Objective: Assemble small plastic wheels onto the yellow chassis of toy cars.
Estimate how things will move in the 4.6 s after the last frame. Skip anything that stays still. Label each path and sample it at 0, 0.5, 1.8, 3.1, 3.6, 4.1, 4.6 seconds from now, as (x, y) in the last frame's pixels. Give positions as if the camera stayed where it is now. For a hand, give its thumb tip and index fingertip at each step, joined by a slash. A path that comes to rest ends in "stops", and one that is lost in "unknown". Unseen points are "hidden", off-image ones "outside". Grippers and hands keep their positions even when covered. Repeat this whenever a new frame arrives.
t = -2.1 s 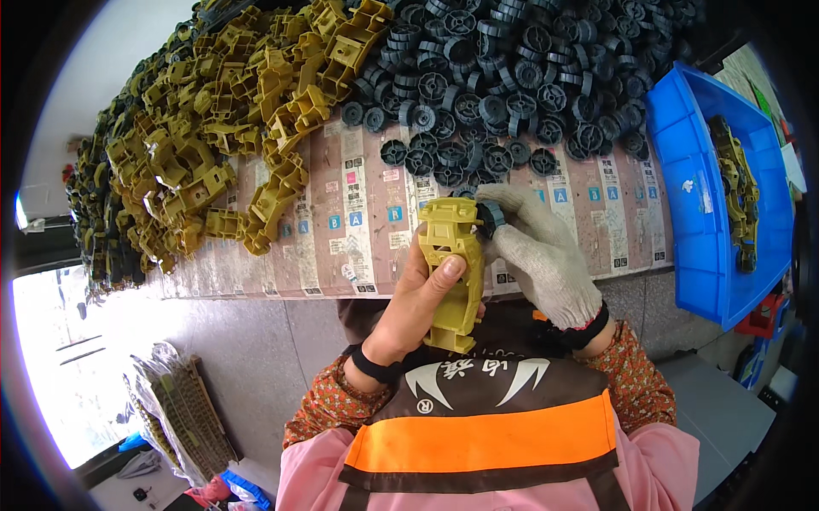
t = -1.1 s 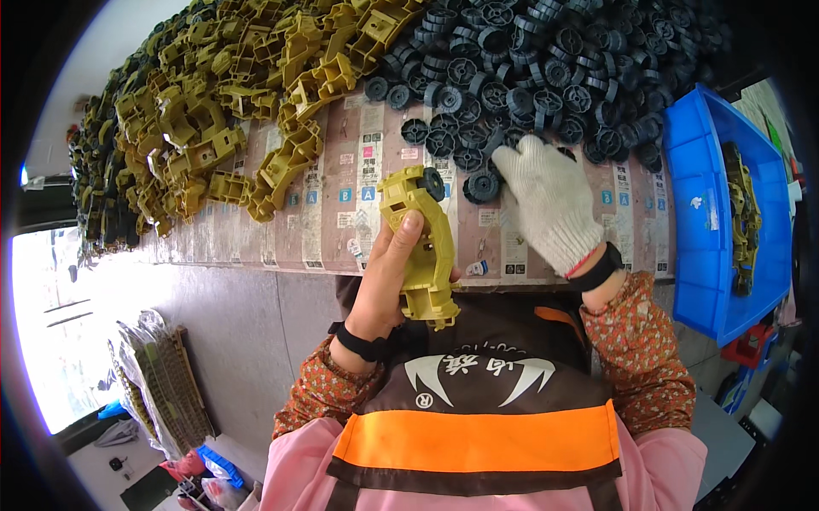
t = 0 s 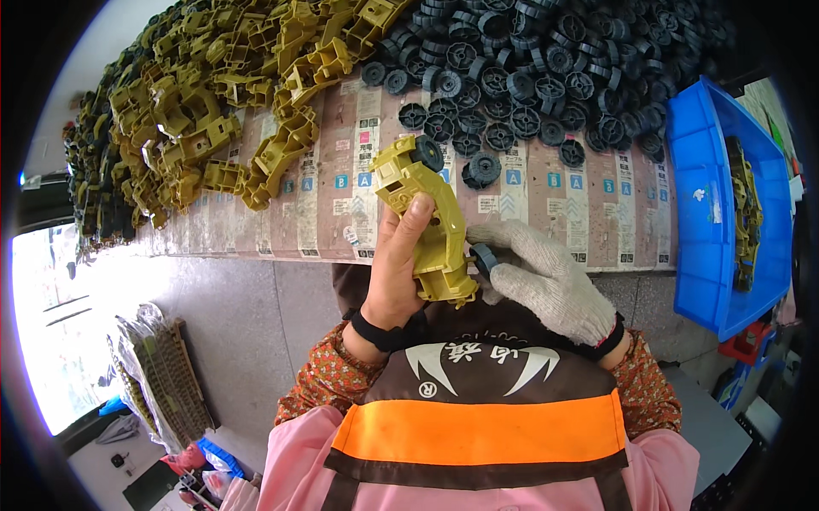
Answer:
yellow toy car chassis: (430, 220) (428, 218) (457, 211) (449, 248) hidden hidden hidden
black plastic wheel: (484, 167) (484, 167) (484, 167) (482, 200) hidden hidden hidden
left hand: (420, 198)/(434, 187) (428, 201)/(427, 182) (369, 213)/(418, 171) (456, 234)/(430, 183) (507, 205)/(481, 130) (475, 158)/(471, 102) (348, 156)/(354, 128)
right hand: (494, 274)/(473, 241) (497, 260)/(479, 229) (517, 211)/(509, 206) (500, 208)/(478, 187) (520, 205)/(528, 188) (505, 185)/(511, 173) (445, 155)/(452, 150)

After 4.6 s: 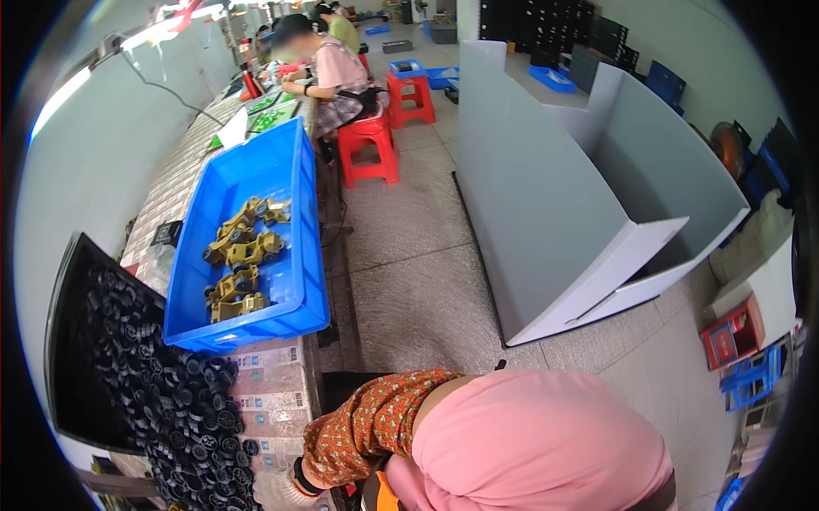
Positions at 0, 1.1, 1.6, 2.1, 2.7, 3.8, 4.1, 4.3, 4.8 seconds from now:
yellow toy car chassis: hidden hidden outside outside outside outside outside (264, 492) (170, 350)
black plastic wheel: hidden hidden hidden (281, 493) outside outside outside (242, 490) (159, 364)
black plastic wheel: hidden hidden (273, 478) (284, 482) (306, 500) hidden hidden hidden hidden
left hand: outside outside outside outside/(290, 506) outside outside (267, 502)/outside (262, 508)/(252, 497) outside/(248, 500)
right hand: (282, 507)/(279, 501) (313, 489)/(307, 487) (287, 482)/(270, 487) (286, 478)/(274, 479) (308, 496)/(294, 498) (327, 498)/(287, 497) (316, 503)/(297, 501) (309, 501)/(295, 498) (207, 370)/(181, 337)

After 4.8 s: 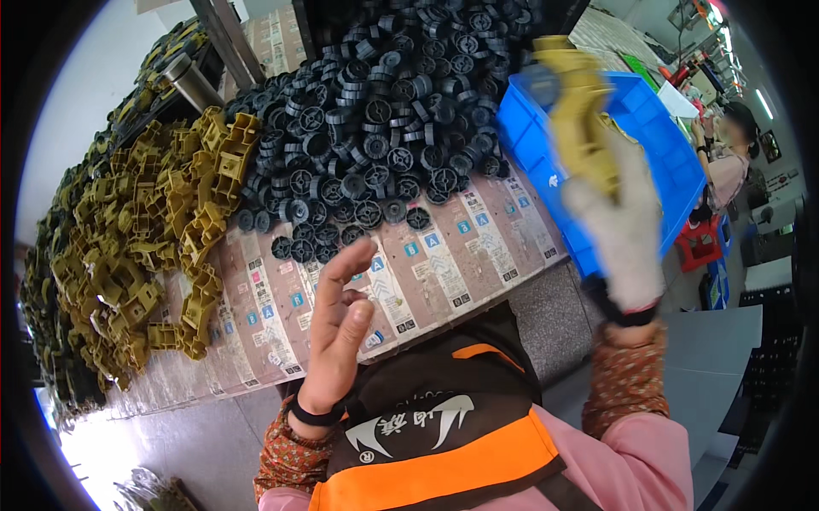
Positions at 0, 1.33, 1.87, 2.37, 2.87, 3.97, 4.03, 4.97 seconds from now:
yellow toy car chassis: (200, 310) (224, 302) (332, 330) (361, 331) (370, 329) (326, 308) (327, 307) (350, 270)
black plastic wheel: hidden hidden hidden (376, 285) (377, 287) (313, 258) (314, 258) hidden
left hand: (371, 302)/(364, 245) (212, 304)/(215, 272) (310, 303)/(325, 281) (356, 314)/(349, 289) (376, 319)/(345, 289) (321, 291)/(316, 274) (323, 291)/(315, 273) (371, 286)/(312, 246)
right hand: (580, 183)/(598, 134) (373, 226)/(376, 218) (383, 261)/(373, 253) (382, 291)/(369, 266) (393, 304)/(373, 269) (393, 304)/(386, 283) (387, 322)/(378, 300) (417, 290)/(397, 267)

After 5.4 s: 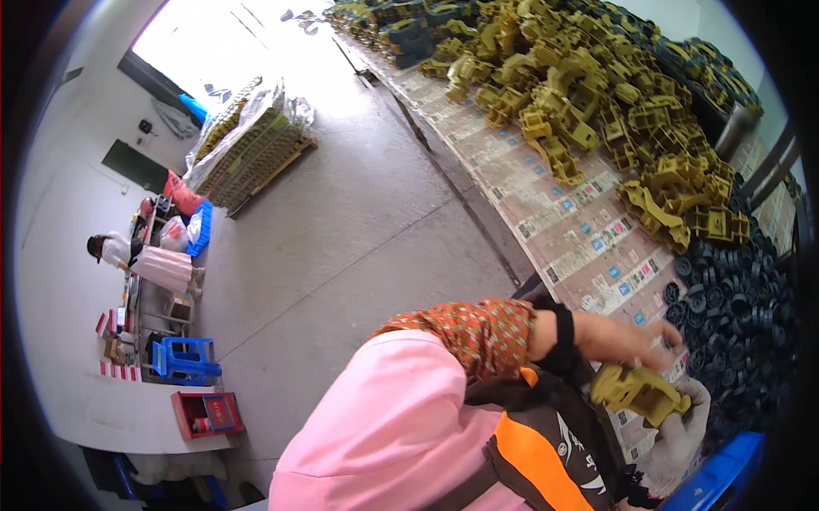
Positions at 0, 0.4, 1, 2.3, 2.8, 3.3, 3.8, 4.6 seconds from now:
yellow toy car chassis: (640, 392) (657, 355) (624, 348) (633, 369) (633, 374) (622, 376) (612, 342) (629, 348)
black plastic wheel: hidden hidden (711, 341) (667, 361) (656, 374) (650, 380) (648, 317) (665, 322)
black plastic wheel: hidden hidden hidden hidden hidden hidden (686, 353) (636, 391)
left hand: (666, 369)/(678, 344) (649, 333)/(663, 291) (648, 322)/(649, 313) (654, 362)/(663, 317) (648, 373)/(661, 324) (636, 378)/(654, 327) (641, 318)/(639, 287) (658, 325)/(655, 294)
right hand: (673, 415)/(686, 379) (646, 403)/(650, 390) (688, 363)/(698, 359) (661, 372)/(672, 361) (653, 382)/(666, 370) (656, 386)/(662, 376) (688, 363)/(689, 355) (637, 402)/(647, 375)

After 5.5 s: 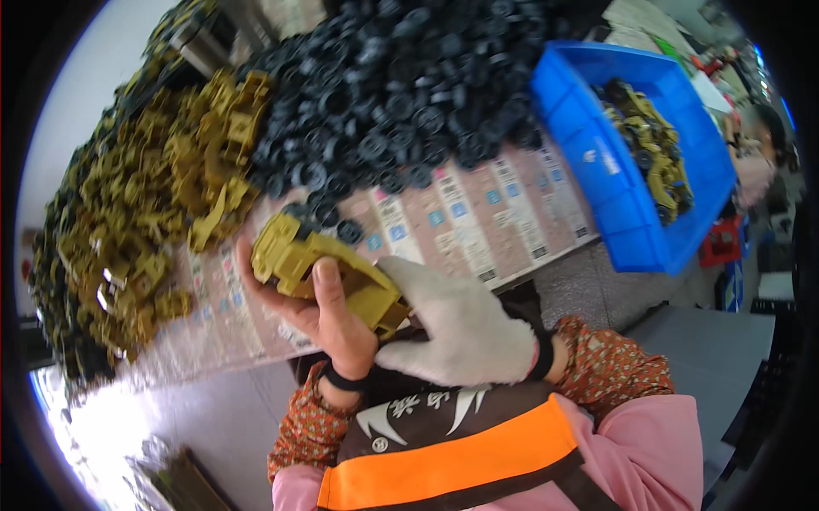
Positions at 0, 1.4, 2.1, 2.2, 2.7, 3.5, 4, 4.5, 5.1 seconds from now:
yellow toy car chassis: (223, 213) (231, 215) (252, 257) (252, 264) (341, 307) (370, 302) (336, 288) (325, 281) (326, 281)
black plastic wheel: hidden (330, 238) (350, 250) (349, 249) (337, 241) (328, 234) (323, 230) (297, 225) (307, 227)
black plastic wheel: hidden hidden hidden hidden hidden hidden (420, 174) (396, 261) (388, 288)
left hand: (322, 257)/(239, 239) (250, 228)/(215, 200) (281, 250)/(254, 219) (265, 254)/(259, 220) (353, 291)/(354, 271) (394, 292)/(356, 266) (324, 266)/(331, 253) (306, 261)/(319, 248) (337, 265)/(308, 248)
right hand: (397, 329)/(393, 278) (427, 219)/(419, 188) (369, 244)/(364, 228) (386, 247)/(372, 234) (360, 247)/(346, 229) (396, 283)/(374, 239) (438, 183)/(424, 168) (404, 270)/(388, 247) (399, 301)/(386, 281)

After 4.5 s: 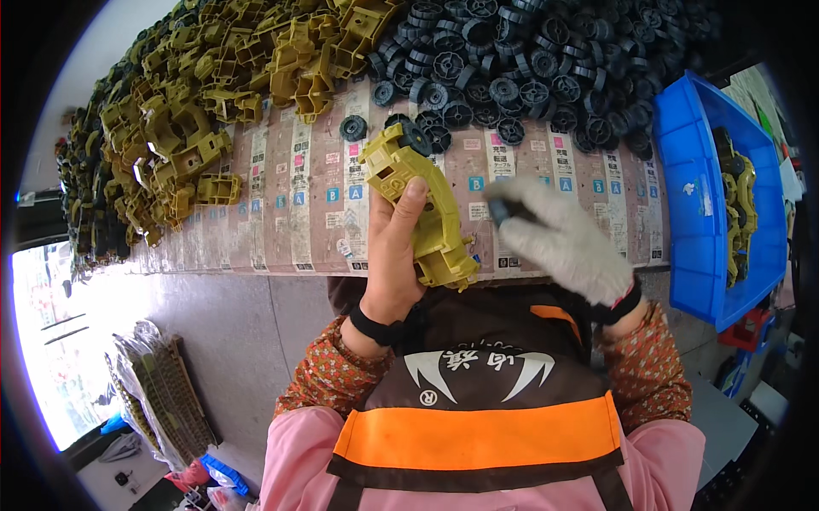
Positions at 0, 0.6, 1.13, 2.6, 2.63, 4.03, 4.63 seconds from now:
yellow toy car chassis: (422, 207) (429, 206) (431, 202) (422, 226) (421, 229) (400, 212) (395, 195)
black plastic wheel: (415, 138) (433, 142) hidden hidden hidden hidden hidden
black plastic wheel: (503, 212) (483, 237) hidden hidden hidden hidden hidden
black plastic wheel: hidden hidden hidden (480, 211) (485, 198) (409, 159) (391, 139)
left hand: (408, 179)/(419, 171) (445, 194)/(412, 167) (452, 202)/(409, 167) (415, 193)/(413, 168) (409, 192)/(423, 177) (389, 185)/(389, 162) (406, 172)/(370, 150)
right hand: (511, 225)/(496, 195) (492, 254)/(481, 229) (492, 269)/(472, 240) (482, 214)/(484, 196) (488, 205)/(489, 186) (468, 116)/(466, 103) (478, 229)/(473, 203)

